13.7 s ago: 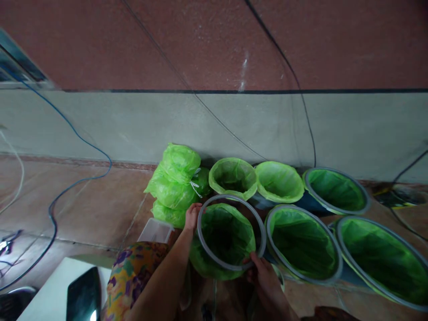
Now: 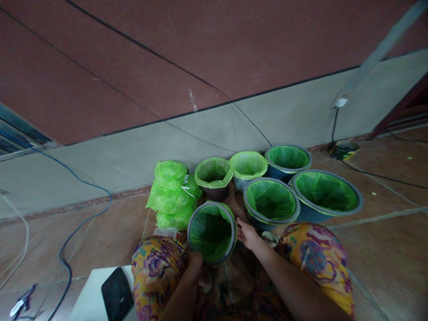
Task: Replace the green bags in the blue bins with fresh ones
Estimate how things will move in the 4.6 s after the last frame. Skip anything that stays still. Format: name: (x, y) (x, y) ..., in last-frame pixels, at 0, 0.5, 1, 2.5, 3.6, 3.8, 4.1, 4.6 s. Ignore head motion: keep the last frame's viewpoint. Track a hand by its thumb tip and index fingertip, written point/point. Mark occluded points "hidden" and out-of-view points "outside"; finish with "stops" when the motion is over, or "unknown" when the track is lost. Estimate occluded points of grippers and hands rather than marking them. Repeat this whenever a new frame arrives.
small bin with green liner: (212, 233) (215, 236) (210, 237) (209, 236) (209, 236) (210, 237) (210, 238) (219, 249)
gray plastic bin ring: (211, 233) (214, 236) (208, 237) (208, 237) (209, 237) (209, 237) (210, 238) (219, 248)
right hand: (235, 222)/(235, 225) (235, 221)/(234, 222) (230, 226)/(230, 228) (227, 230)/(230, 230) (230, 225)/(233, 227) (230, 222)/(232, 227) (228, 229)/(230, 229) (232, 227)/(232, 229)

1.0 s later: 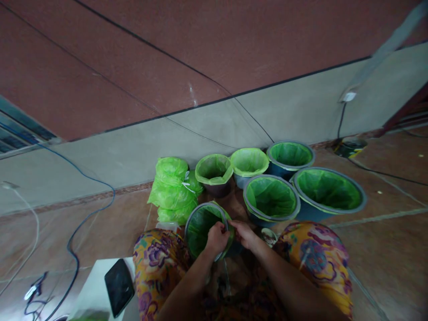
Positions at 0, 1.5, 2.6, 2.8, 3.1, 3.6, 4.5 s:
small bin with green liner: (208, 232) (207, 231) (208, 231) (208, 232) (209, 233) (217, 244) (218, 222)
gray plastic bin ring: (207, 232) (206, 232) (207, 232) (208, 232) (208, 233) (217, 243) (218, 221)
right hand: (228, 222)/(228, 224) (225, 226)/(228, 226) (228, 221)/(231, 223) (228, 218)/(230, 223) (226, 225)/(228, 225) (230, 223)/(231, 225) (241, 219)/(242, 221)

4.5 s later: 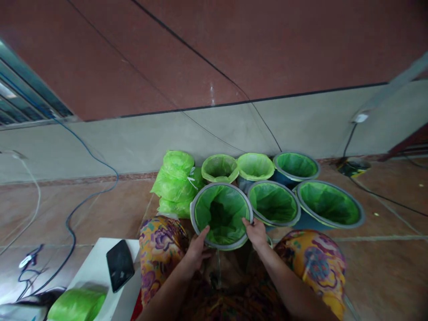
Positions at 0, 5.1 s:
small bin with green liner: (221, 217) (228, 228)
gray plastic bin ring: (221, 216) (227, 228)
left hand: (205, 227)/(207, 230) (206, 236)/(206, 241)
right hand: (243, 217)/(243, 219) (218, 233)/(216, 233)

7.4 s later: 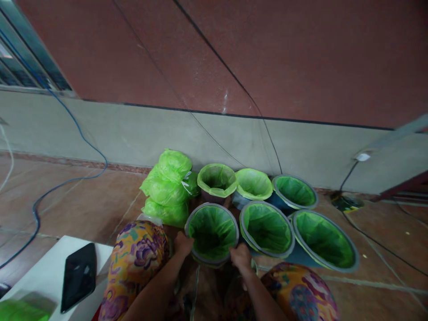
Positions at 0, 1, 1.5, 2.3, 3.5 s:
small bin with green liner: (212, 235) (212, 218) stops
gray plastic bin ring: (212, 234) (214, 220) stops
left hand: (191, 239)/(186, 237) (234, 208)/(233, 203) (245, 211)/(243, 205) (250, 209)/(245, 204) (298, 213)/(295, 209)
right hand: (232, 248)/(234, 250) (291, 240)/(295, 243) (295, 242)/(295, 240) (301, 233)/(303, 239) (354, 251)/(355, 255)

